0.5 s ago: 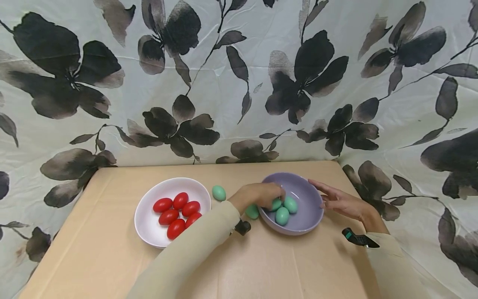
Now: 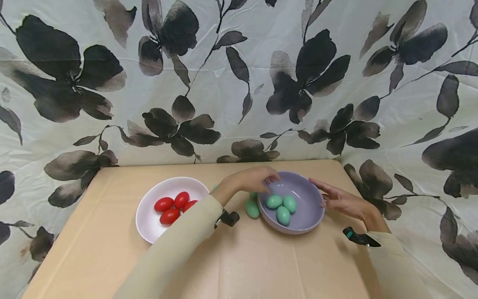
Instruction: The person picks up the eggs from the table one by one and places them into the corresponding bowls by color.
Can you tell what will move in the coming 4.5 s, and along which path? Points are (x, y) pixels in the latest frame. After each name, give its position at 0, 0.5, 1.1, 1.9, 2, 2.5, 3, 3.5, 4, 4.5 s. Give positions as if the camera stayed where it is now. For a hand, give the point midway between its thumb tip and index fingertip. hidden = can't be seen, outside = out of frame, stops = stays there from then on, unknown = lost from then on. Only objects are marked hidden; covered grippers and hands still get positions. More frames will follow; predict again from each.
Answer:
mint green egg: (216, 189) (216, 189) (216, 189) (221, 190) (221, 190) (230, 188) (238, 187) (241, 181) (249, 184) (258, 188)
left hand: (273, 187) (244, 180) (229, 186) (221, 192) (220, 193) (227, 190) (236, 189) (240, 182) (250, 186) (260, 191)

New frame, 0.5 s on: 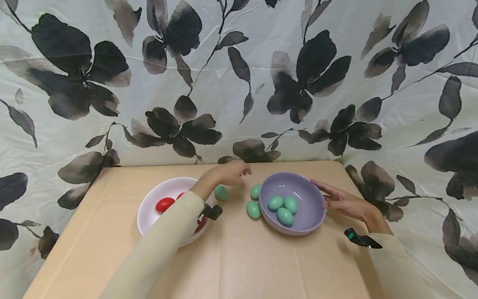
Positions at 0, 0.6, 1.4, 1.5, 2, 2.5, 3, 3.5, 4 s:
mint green egg: (220, 193) (220, 193) (223, 189) (223, 190) (231, 187) (239, 185) (243, 179) (251, 182) (260, 186)
left hand: (246, 179) (231, 185) (222, 191) (222, 192) (229, 189) (238, 188) (242, 181) (252, 184) (262, 189)

